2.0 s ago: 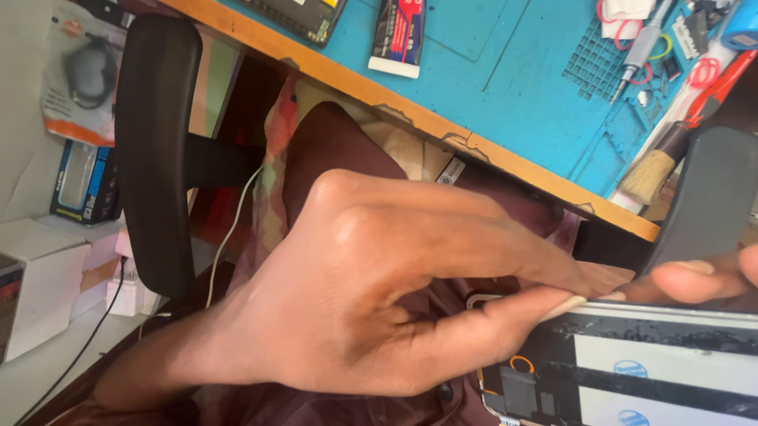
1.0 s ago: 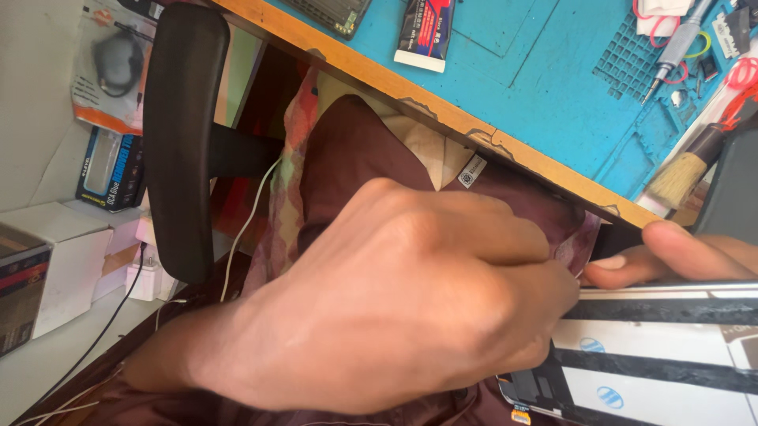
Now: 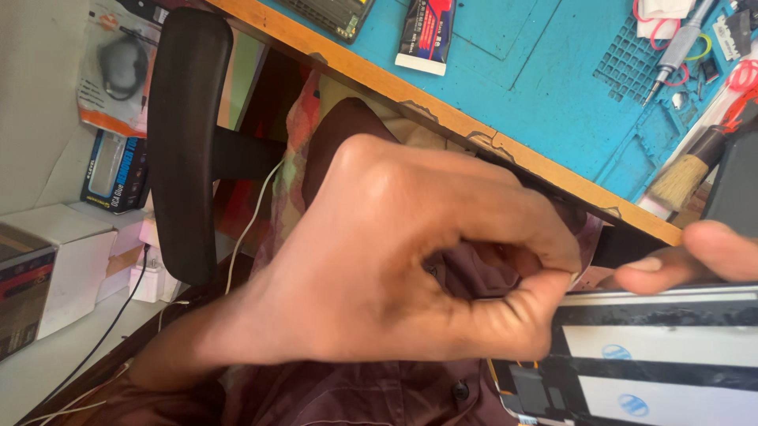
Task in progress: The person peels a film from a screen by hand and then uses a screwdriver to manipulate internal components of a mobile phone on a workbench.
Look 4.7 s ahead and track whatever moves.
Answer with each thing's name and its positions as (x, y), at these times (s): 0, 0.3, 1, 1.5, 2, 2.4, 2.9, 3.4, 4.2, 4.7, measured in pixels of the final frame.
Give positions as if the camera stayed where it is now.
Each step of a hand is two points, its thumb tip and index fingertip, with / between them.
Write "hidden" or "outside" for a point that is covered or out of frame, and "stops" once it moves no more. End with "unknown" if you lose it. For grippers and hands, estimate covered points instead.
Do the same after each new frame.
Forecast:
phone screen panel with black adhesive strips: (663, 364) (666, 368) (653, 354) (659, 353) (662, 361) (668, 369) (661, 364) (644, 366) (654, 363) (666, 372)
left hand: (550, 289)/(564, 266) (554, 309)/(584, 280) (514, 340)/(522, 288) (538, 322)/(584, 256) (564, 274)/(595, 245) (510, 216)/(526, 234) (564, 288)/(587, 265) (558, 300)/(572, 268) (546, 296)/(603, 246) (589, 276)/(621, 241)
right hand: (672, 279)/(627, 277) (662, 276)/(619, 271) (639, 262)/(600, 257) (669, 294)/(640, 267) (671, 299)/(643, 270) (665, 298)/(640, 267) (665, 306)/(642, 272) (663, 311)/(644, 274) (665, 322)/(653, 277) (665, 324)/(657, 274)

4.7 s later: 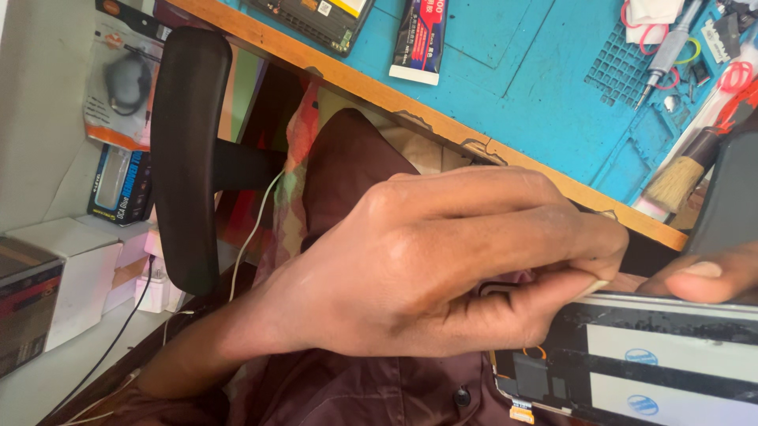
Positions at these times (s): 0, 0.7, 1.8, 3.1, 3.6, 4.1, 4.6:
phone screen panel with black adhesive strips: (669, 369) (677, 372) (661, 354) (664, 341) (656, 351) (655, 349) (661, 341)
left hand: (567, 280)/(594, 245) (508, 255)/(524, 258) (559, 324)/(577, 317) (552, 307)/(594, 274) (536, 276)/(564, 277) (505, 265)/(569, 255) (559, 294)/(572, 251)
right hand: (666, 321)/(657, 270) (670, 331)/(668, 275) (685, 354)/(696, 286) (720, 355)/(723, 270) (717, 356)/(707, 267) (707, 349)/(692, 260) (723, 333)/(703, 251)

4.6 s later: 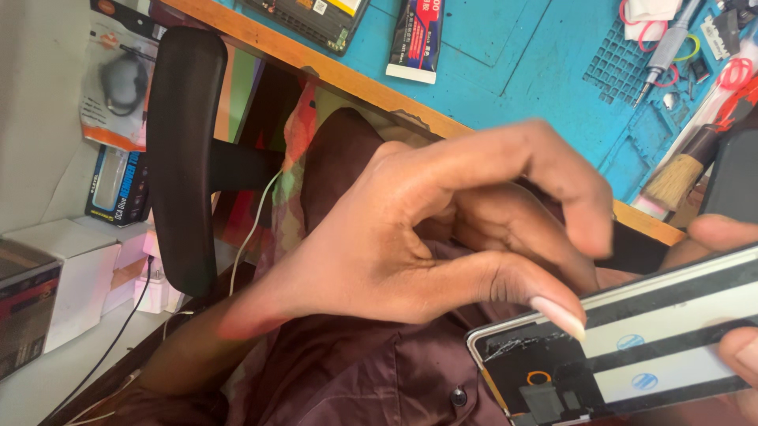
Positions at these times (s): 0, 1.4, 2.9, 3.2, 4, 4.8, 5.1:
phone screen panel with black adhesive strips: (663, 341) (653, 322) (655, 311) (656, 331) (625, 314) (635, 329) (661, 355)
left hand: (560, 292)/(573, 249) (578, 273)/(596, 247) (509, 188)/(523, 163) (575, 260)/(577, 220) (539, 277)/(538, 247) (498, 186)/(500, 181) (572, 296)/(583, 274)
right hand: (726, 332)/(704, 249) (702, 330)/(711, 244) (694, 330)/(722, 247) (700, 339)/(714, 256) (604, 330)/(622, 251) (648, 342)/(658, 260) (674, 353)/(648, 273)

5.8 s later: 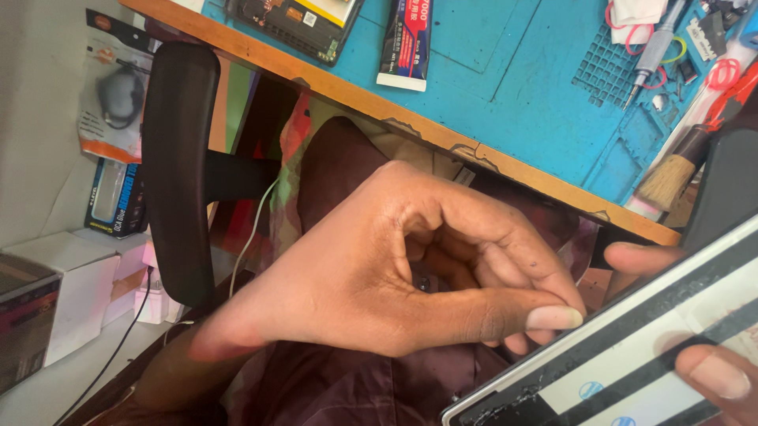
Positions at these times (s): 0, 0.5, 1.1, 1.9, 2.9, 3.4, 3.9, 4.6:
phone screen panel with black adhesive strips: (657, 361) (642, 357) (633, 355) (653, 364) (652, 370) (654, 371) (646, 363) (643, 368)
left hand: (546, 322)/(565, 314) (542, 318)/(566, 302) (546, 311)/(564, 305) (518, 324)/(551, 318) (507, 287)/(591, 288) (526, 335)/(548, 326) (534, 327)/(555, 318) (517, 315)/(513, 290)
right hand: (667, 350)/(633, 269) (651, 356)/(612, 278) (636, 348)/(610, 275) (675, 364)/(627, 286) (680, 359)/(640, 289) (676, 373)/(642, 294) (671, 359)/(628, 284) (672, 361)/(648, 289)

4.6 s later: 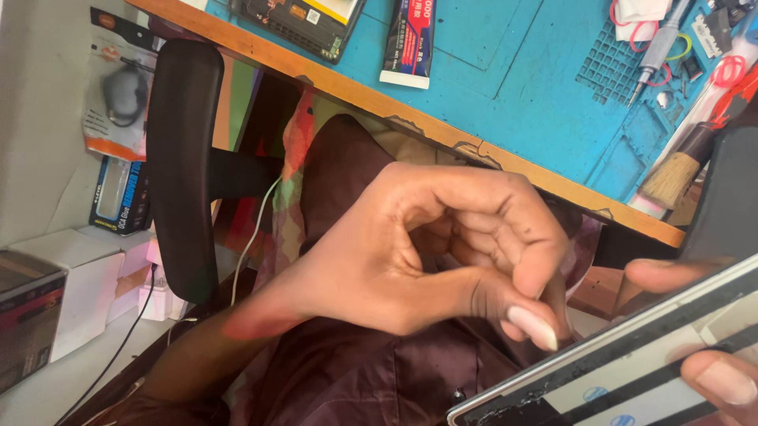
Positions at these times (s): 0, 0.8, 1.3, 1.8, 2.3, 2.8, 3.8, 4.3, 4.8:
phone screen panel with black adhesive strips: (651, 367) (601, 361) (602, 355) (588, 351) (577, 332) (588, 333) (596, 333) (583, 326) (596, 325)
left hand: (529, 320)/(525, 294) (581, 279)/(580, 278) (565, 336)/(559, 303) (571, 278)/(585, 257) (539, 265)/(540, 241) (559, 255)/(550, 244) (572, 263)/(577, 231) (558, 255)/(559, 225) (547, 255)/(556, 236)
right hand: (682, 360)/(657, 287) (596, 362)/(607, 248) (582, 351)/(620, 229) (573, 342)/(606, 217) (555, 329)/(589, 206) (571, 360)/(576, 217) (577, 333)/(616, 196) (563, 346)/(588, 201) (555, 335)/(577, 186)

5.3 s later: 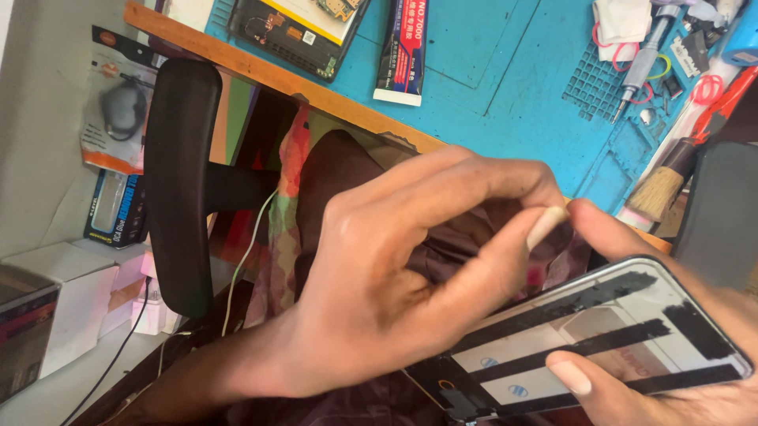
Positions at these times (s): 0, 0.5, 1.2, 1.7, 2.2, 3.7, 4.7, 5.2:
phone screen panel with black adhesive strips: (574, 346) (575, 334) (568, 344) (567, 341) (566, 343) (563, 337) (562, 342) (569, 330)
left hand: (529, 234)/(534, 190) (552, 279)/(575, 247) (545, 290)/(562, 278) (541, 274)/(544, 276) (542, 277)/(549, 282) (538, 280)/(537, 287) (528, 286)/(547, 282) (561, 281)/(576, 261)
right hand: (572, 347)/(606, 220) (559, 334)/(595, 202) (560, 347)/(586, 223) (559, 337)/(593, 215) (561, 340)/(587, 219) (560, 350)/(580, 226) (565, 357)/(583, 233) (571, 330)/(590, 242)

